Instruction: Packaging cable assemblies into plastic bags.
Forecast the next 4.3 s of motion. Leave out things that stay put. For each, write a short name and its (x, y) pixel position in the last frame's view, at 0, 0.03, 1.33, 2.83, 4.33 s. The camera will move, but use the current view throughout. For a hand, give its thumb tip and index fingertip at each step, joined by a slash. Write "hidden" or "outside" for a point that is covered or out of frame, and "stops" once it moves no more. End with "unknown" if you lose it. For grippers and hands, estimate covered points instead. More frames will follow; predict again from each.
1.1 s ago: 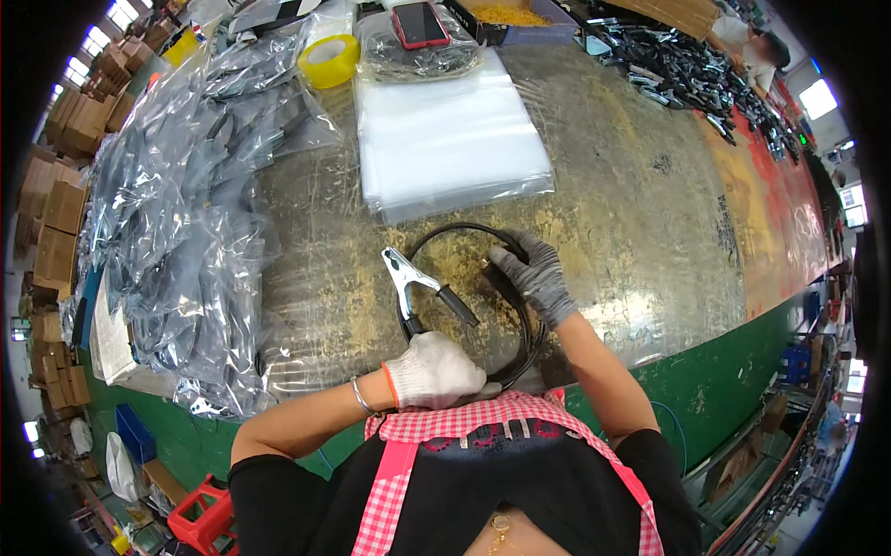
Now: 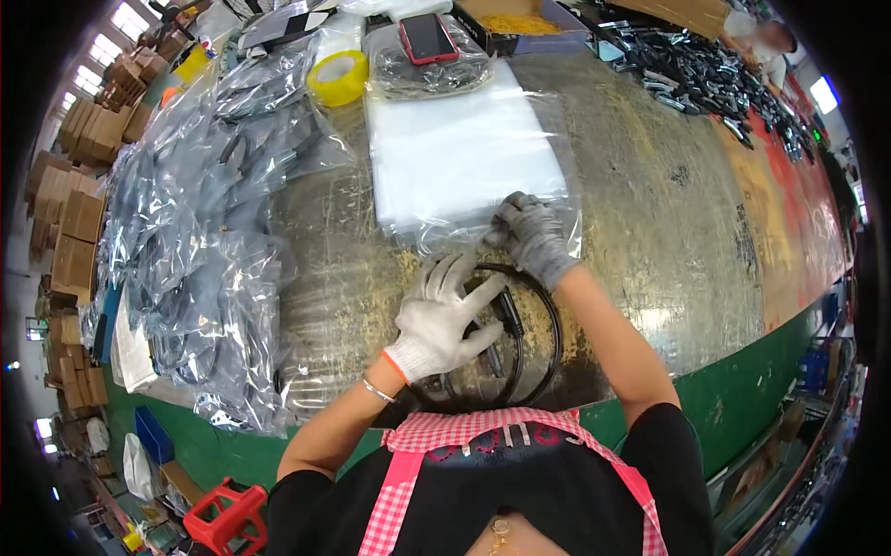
coiled black cable with metal clamp: (487, 336) (486, 336) (465, 342) (479, 289) (101, 514)
clear plastic bag: (471, 164) (470, 164) (450, 193) (473, 274) (115, 498)
left hand: (493, 324)/(496, 279) (493, 323)/(495, 278) (374, 228)/(395, 217) (430, 345)/(423, 332) unknown
right hand: (496, 227)/(498, 223) (493, 215)/(499, 215) (512, 274)/(520, 257) (555, 302)/(523, 299) (47, 413)/(46, 399)

